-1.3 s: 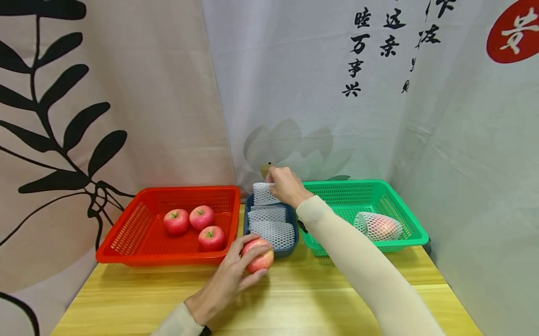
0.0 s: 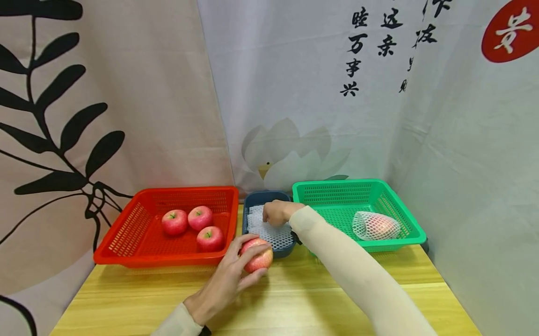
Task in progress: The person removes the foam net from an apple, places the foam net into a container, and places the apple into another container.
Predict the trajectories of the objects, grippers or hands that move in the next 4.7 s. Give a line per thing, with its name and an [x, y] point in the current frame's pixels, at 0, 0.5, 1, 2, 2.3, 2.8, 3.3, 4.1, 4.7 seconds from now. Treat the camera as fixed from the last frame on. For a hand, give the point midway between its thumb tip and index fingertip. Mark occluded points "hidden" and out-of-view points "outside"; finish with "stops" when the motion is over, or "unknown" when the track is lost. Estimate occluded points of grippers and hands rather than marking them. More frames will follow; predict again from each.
red-yellow apple: [257, 256] [256, 253] [253, 251] [233, 235] [223, 232] [209, 226] [198, 224] [186, 228] [184, 232]
left hand: [263, 260] [262, 257] [259, 253] [240, 235] [229, 229] [214, 224] [205, 222] [192, 224] [190, 230]
right hand: [260, 221] [262, 215] [260, 213] [267, 222] [273, 222] [285, 223] [295, 220] [316, 213] [329, 209]

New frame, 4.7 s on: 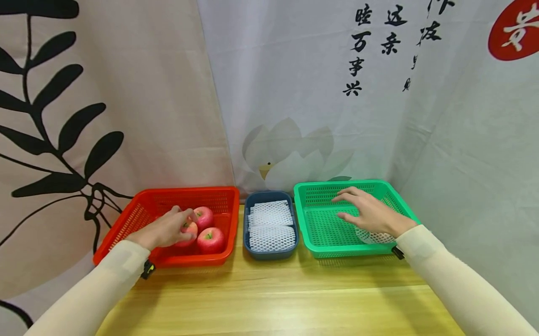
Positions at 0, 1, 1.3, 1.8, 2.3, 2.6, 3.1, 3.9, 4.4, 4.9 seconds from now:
red-yellow apple: [184, 233] [179, 242] stops
left hand: [191, 231] [189, 235] [188, 230] [200, 220] [217, 218] [224, 218] [241, 220] [272, 223] [292, 228] [305, 226]
right hand: [331, 209] [341, 208] [342, 208] [345, 207] [350, 208] [352, 210] [355, 214] [360, 227] [367, 227] [368, 230]

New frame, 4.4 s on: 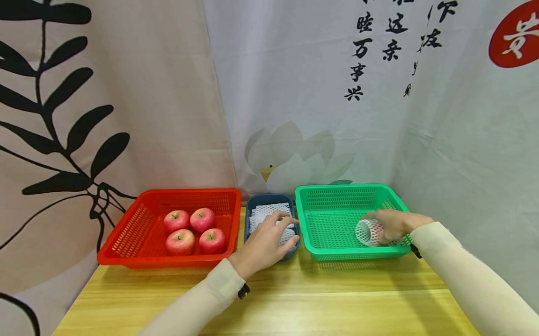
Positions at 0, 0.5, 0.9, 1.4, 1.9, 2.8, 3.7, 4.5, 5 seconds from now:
red apple: [381, 232] [380, 234] [379, 234] [376, 233] [370, 229] [356, 219] [341, 221] [331, 224] [324, 228]
white foam net: [371, 232] [371, 234] [370, 235] [368, 234] [364, 230] [351, 219] [339, 221] [330, 224] [323, 228]
left hand: [293, 230] [306, 228] [306, 223] [306, 222] [306, 223] [306, 223] [305, 223] [301, 225] unknown
right hand: [367, 231] [369, 233] [368, 236] [366, 234] [361, 233] [346, 222] [335, 222] [325, 226] [320, 230]

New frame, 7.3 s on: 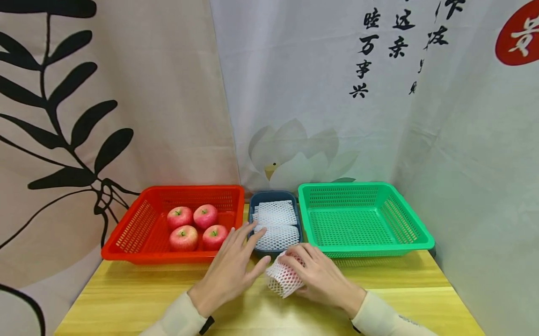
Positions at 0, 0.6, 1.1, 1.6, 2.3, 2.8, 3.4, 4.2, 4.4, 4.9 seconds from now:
red apple: [290, 272] [288, 276] [292, 281] [294, 282] [295, 281] [294, 277] [294, 277] [282, 276] [280, 274] [275, 272]
left hand: [263, 243] [273, 263] [269, 271] [263, 278] [263, 277] [265, 271] [280, 273] [285, 271] [283, 270] [280, 266]

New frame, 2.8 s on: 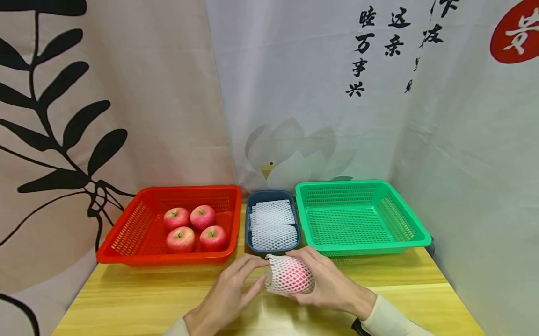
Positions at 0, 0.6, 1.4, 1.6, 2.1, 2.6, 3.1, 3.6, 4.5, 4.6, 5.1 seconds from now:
red apple: [293, 276] [293, 276] [280, 276] [279, 274] [274, 272] [268, 266] [266, 260] [254, 251] stops
white foam net: [289, 275] [294, 276] [294, 275] [293, 274] [290, 271] [289, 264] [292, 263] [296, 265] [289, 224] [287, 219] [276, 208]
left hand: [263, 271] [278, 273] [284, 271] [282, 270] [278, 266] [271, 261] [268, 255] [256, 246] [253, 248] [255, 248] [259, 251]
right hand: [284, 275] [285, 275] [283, 267] [282, 266] [286, 269] [288, 263] [290, 261] [295, 260] [289, 218] [287, 213] [278, 202]

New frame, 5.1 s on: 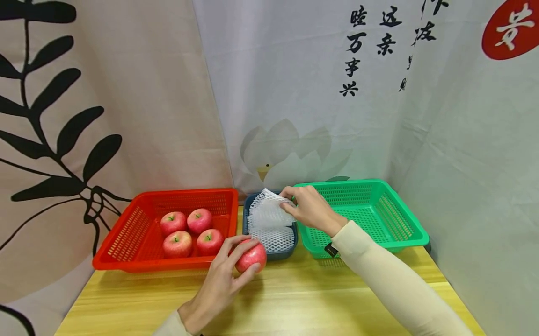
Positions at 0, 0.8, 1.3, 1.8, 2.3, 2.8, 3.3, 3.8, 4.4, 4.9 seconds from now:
red apple: [250, 257] [252, 258] [251, 259] [253, 260] [251, 258] [245, 254] [243, 250] [236, 242] [221, 222] [215, 208]
white foam net: [272, 210] [268, 203] [266, 214] [264, 219] [264, 217] [266, 216] stops
left hand: [255, 253] [257, 256] [257, 257] [257, 258] [256, 256] [250, 251] [248, 247] [240, 239] [223, 216] [215, 201]
right hand: [274, 204] [266, 194] [262, 216] [263, 228] [263, 226] [266, 221] [271, 223] [276, 226] [288, 228] [299, 227]

